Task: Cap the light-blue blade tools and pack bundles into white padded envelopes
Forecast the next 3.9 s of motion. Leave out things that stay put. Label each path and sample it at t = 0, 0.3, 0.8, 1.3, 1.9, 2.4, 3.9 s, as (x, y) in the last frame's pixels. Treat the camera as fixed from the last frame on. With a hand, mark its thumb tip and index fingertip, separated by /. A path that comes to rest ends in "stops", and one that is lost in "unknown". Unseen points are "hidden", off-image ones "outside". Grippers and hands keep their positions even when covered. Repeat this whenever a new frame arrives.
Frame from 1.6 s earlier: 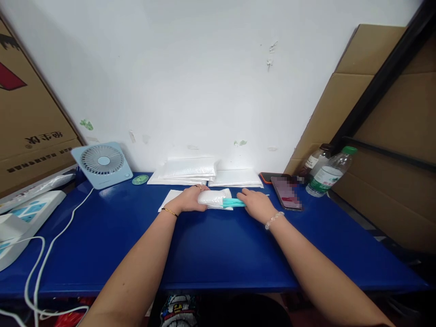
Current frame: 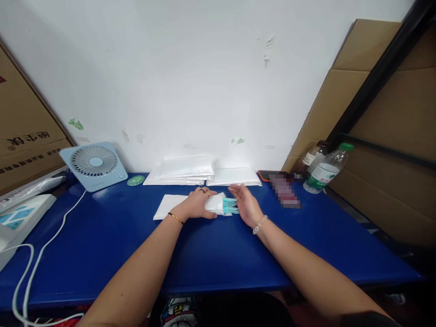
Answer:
white padded envelope: (193, 206) (193, 207) (193, 207) (193, 205) (190, 208) (191, 208) (215, 212)
single light-blue blade tool: hidden (234, 211) (230, 205) (239, 196) (242, 203) hidden hidden
left hand: (216, 218)/(219, 194) (217, 219)/(216, 195) (216, 218)/(216, 200) (214, 217)/(215, 199) (214, 216)/(213, 199) (215, 218)/(216, 198) (215, 207)/(228, 207)
right hand: (245, 184)/(233, 185) (243, 194)/(240, 190) (230, 207)/(229, 204) (251, 200)/(253, 201) (253, 203)/(254, 203) (228, 201)/(231, 204) (243, 178)/(236, 163)

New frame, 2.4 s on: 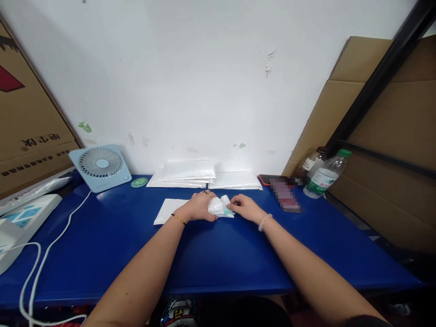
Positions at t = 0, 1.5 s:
white padded envelope: (194, 210) (222, 212)
left hand: (217, 220)/(218, 201) (218, 208)/(230, 210)
right hand: (230, 204)/(233, 207) (246, 181)/(239, 167)

